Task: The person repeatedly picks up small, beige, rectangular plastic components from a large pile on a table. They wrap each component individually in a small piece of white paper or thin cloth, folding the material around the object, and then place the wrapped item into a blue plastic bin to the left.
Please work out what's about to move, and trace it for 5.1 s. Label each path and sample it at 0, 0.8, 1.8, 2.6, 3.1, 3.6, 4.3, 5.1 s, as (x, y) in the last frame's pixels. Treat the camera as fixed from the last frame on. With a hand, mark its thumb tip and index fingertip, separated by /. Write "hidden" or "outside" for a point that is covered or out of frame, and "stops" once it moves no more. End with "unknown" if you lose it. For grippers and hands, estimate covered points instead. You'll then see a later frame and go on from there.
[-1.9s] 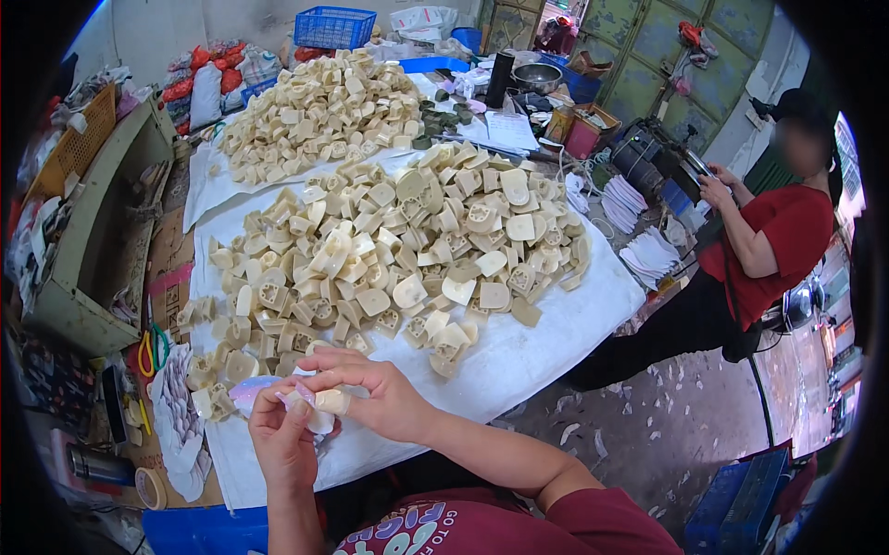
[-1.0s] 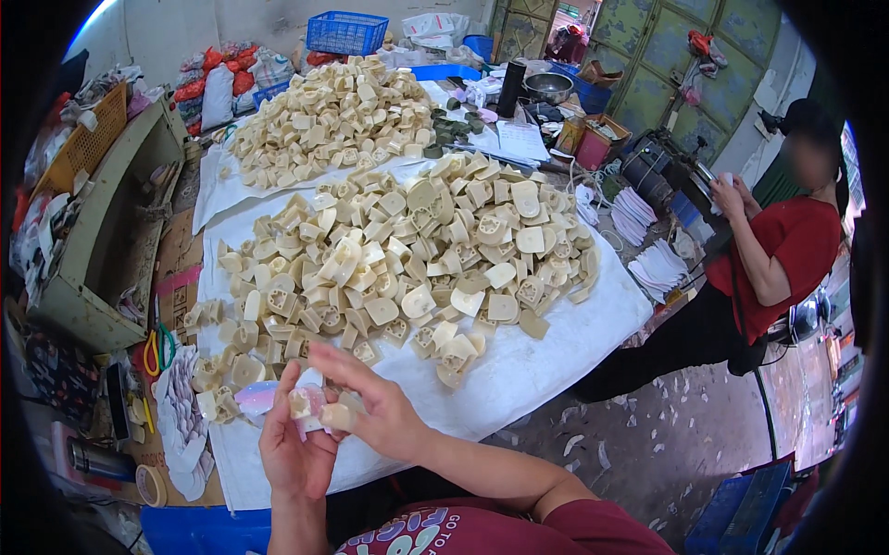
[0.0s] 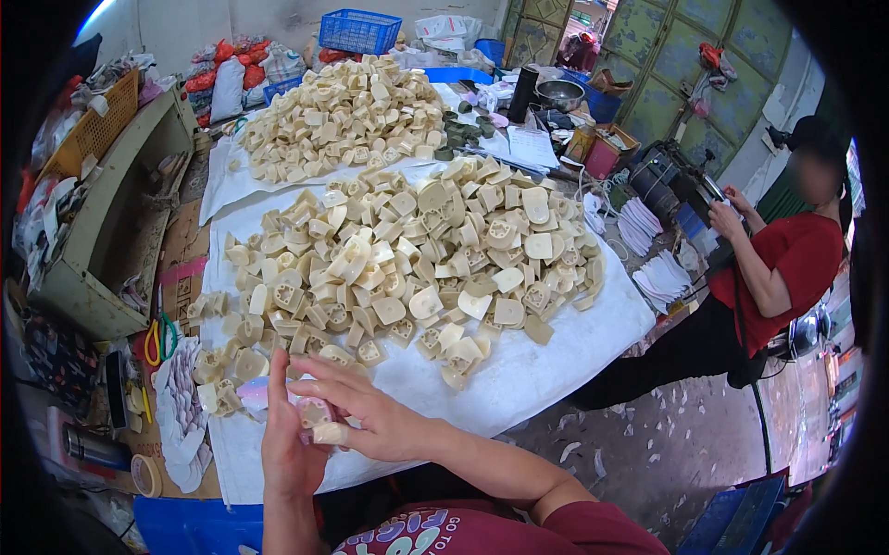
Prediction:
beige plastic heel with glitter wrap: (314, 415) (330, 412) (330, 411) (321, 401) (330, 398) (327, 457) hidden hidden
stack of curved glitter strips with white backs: (256, 393) (256, 393) (256, 393) (256, 393) (256, 393) (256, 393) (269, 377) (268, 374)
left hand: (292, 398)/(279, 354) (343, 439)/(299, 368) (341, 421)/(314, 393) (323, 413)/(309, 387) (322, 411)/(306, 379) (286, 436)/(313, 422) (216, 506)/(196, 498) (273, 402)/(241, 377)
right hand: (317, 433)/(294, 386) (337, 395)/(319, 372) (340, 384)/(319, 383) (332, 396)/(303, 366) (347, 400)/(339, 406) (319, 444)/(319, 462) (299, 365)/(294, 354) (309, 364)/(300, 354)

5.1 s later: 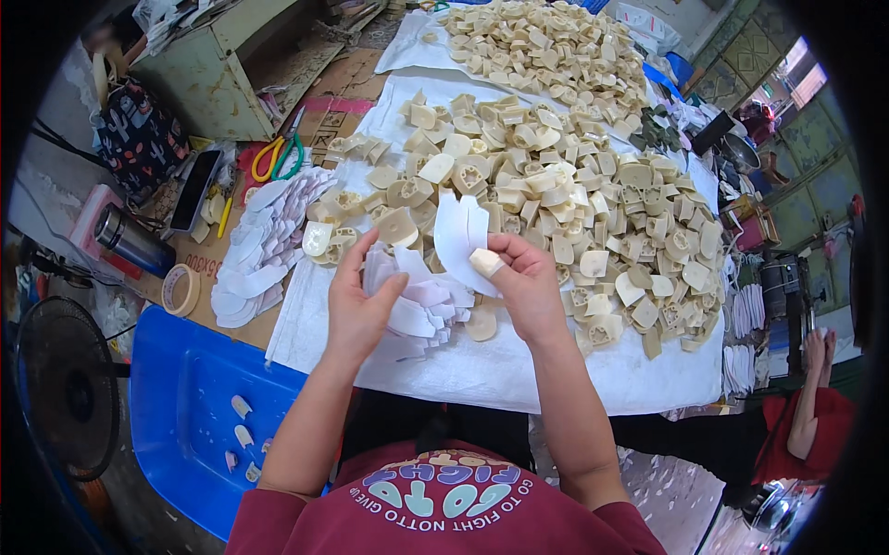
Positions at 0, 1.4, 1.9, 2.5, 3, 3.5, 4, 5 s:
stack of curved glitter strips with white backs: (461, 247) (433, 273) stops
beige plastic heel block: (481, 323) (481, 323) (537, 324) (547, 346) (535, 337) (526, 343) (521, 320) (513, 317)
curved blue-pink glitter strip with white back: hidden (386, 267) (401, 257) (554, 272) (497, 292) (488, 306) stops
left hand: (403, 277)/(377, 234) (366, 259)/(392, 253) (380, 252)/(399, 240) (554, 265)/(564, 263) (498, 288)/(521, 268) (483, 308)/(516, 281) (482, 306)/(500, 295) (481, 311)/(500, 295)
right hand: (478, 258)/(471, 244) (507, 317)/(511, 298) (546, 348)/(553, 326) (545, 350)/(551, 332) (530, 345)/(552, 324) (521, 349)/(541, 331) (526, 338)/(534, 316) (498, 327)/(508, 303)

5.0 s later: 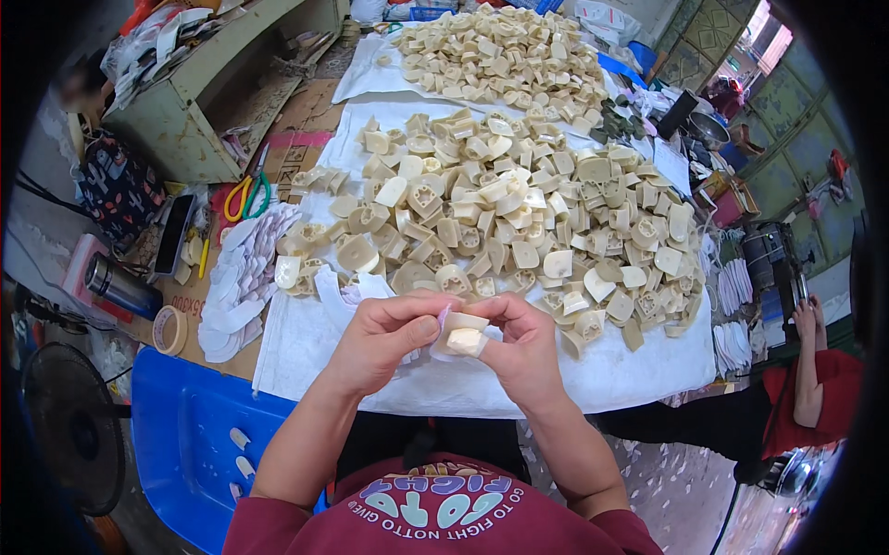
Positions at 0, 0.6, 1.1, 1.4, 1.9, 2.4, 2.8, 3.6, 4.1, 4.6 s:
beige plastic heel block: (463, 329) (451, 341) (451, 368) (451, 331) (449, 335) (444, 337) (442, 309) (437, 325) (448, 327) (449, 343)
curved blue-pink glitter strip with white back: (444, 322) (430, 354) (475, 348) (442, 335) (436, 333) (436, 337) (434, 311) (442, 323) (447, 327) (450, 346)
left hand: (436, 326)/(454, 308) (440, 359)/(438, 340) (435, 382)/(444, 372) (437, 350)/(443, 339) (445, 338)/(441, 323) (444, 339)/(439, 329) (420, 305)/(444, 283) (435, 305)/(422, 262) (455, 362)/(424, 262) (433, 361)/(447, 311)
right hand: (457, 340)/(465, 316) (460, 354)/(474, 311) (505, 361)/(482, 337) (467, 358)/(460, 321) (456, 351)/(457, 326) (461, 337)/(458, 327) (461, 336)/(460, 316) (440, 337)/(430, 299) (457, 346)/(450, 290) (471, 330)/(457, 314)

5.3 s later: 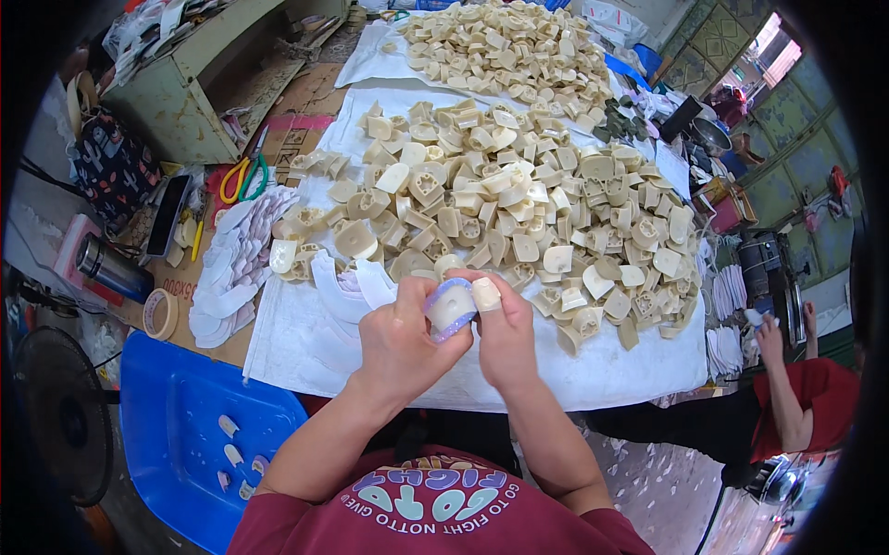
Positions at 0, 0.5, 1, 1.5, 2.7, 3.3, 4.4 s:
beige plastic heel block: (450, 308) (407, 331) (260, 420) hidden hidden hidden hidden
curved blue-pink glitter strip with white back: (450, 308) (407, 329) (260, 420) hidden hidden hidden hidden
beige plastic heel block: hidden hidden hidden hidden (548, 251) (486, 287) (475, 344)
curved pink glitter strip with white back: hidden hidden hidden (400, 298) (484, 210) (460, 212) (442, 299)
left hand: (462, 321)/(434, 293) (413, 344)/(381, 317) (239, 401)/(209, 388) (398, 295)/(412, 292) (482, 203)/(503, 212) (457, 211)/(470, 194) (410, 300)/(461, 280)
right hand: (477, 290)/(454, 276) (406, 338)/(400, 300) (402, 310)/(397, 292) (436, 320)/(428, 297) (545, 265)/(564, 243) (484, 316)/(491, 277) (482, 349)/(498, 326)

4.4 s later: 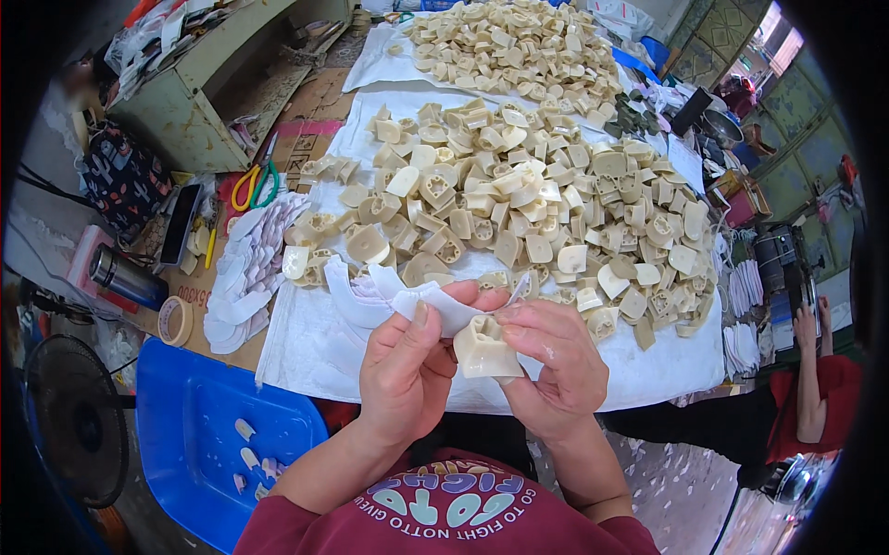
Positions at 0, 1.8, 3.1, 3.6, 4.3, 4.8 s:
beige plastic heel block: (486, 348) (494, 300) (473, 281) (464, 312) (445, 294) (456, 313)
curved pink glitter strip with white back: (451, 304) (474, 292) (473, 293) (453, 305) (445, 291) (453, 309)
left hand: (419, 305)/(471, 284) (468, 305)/(479, 295) (455, 305)/(464, 293) (462, 301)/(453, 282) (414, 269)/(445, 240) (444, 280)/(431, 228)
right hand: (494, 353)/(508, 330) (478, 320)/(491, 300) (483, 314)/(482, 267) (481, 316)/(476, 287) (474, 323)/(475, 286) (464, 296)/(441, 272)

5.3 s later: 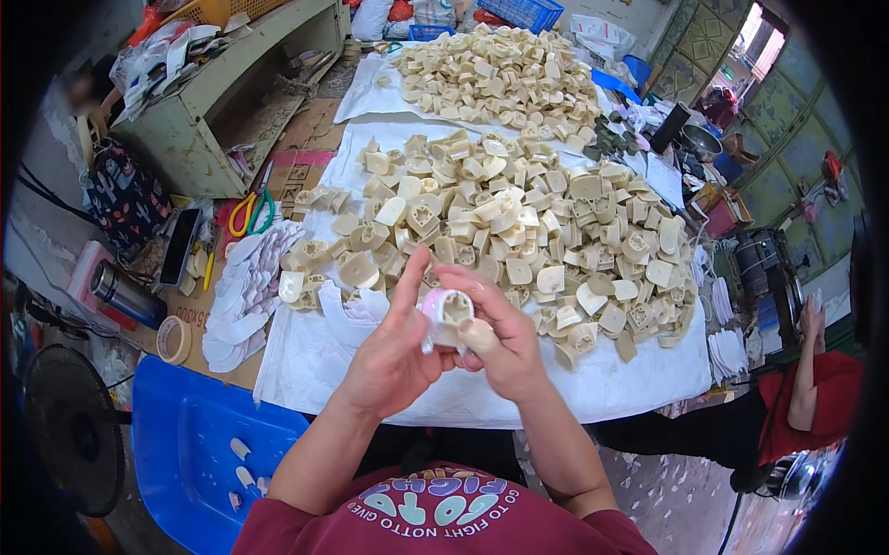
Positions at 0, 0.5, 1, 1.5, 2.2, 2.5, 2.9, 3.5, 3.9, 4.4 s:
beige plastic heel block: (450, 316) (466, 344) (457, 344) (456, 323) (450, 322) (454, 310) (457, 325) (440, 335) (405, 359) (268, 455)
curved pink glitter strip with white back: (439, 311) (464, 350) (456, 344) (456, 319) (450, 317) (454, 306) (453, 319) (440, 335) (405, 359) (268, 455)
left hand: (428, 307)/(420, 253) (453, 355)/(483, 292) (442, 363)/(452, 319) (468, 338)/(441, 308) (447, 328)/(444, 287) (441, 321)/(435, 275) (445, 344)/(455, 283) (455, 366)/(449, 304) (414, 388)/(404, 338) (274, 423)/(257, 407)
right hand: (454, 333)/(444, 285) (487, 316)/(465, 296) (475, 330)/(460, 319) (486, 306)/(463, 295) (466, 329)/(458, 286) (469, 324)/(452, 328) (466, 335)/(444, 354) (460, 349)/(454, 335) (416, 372)/(409, 364) (375, 337)/(368, 327)

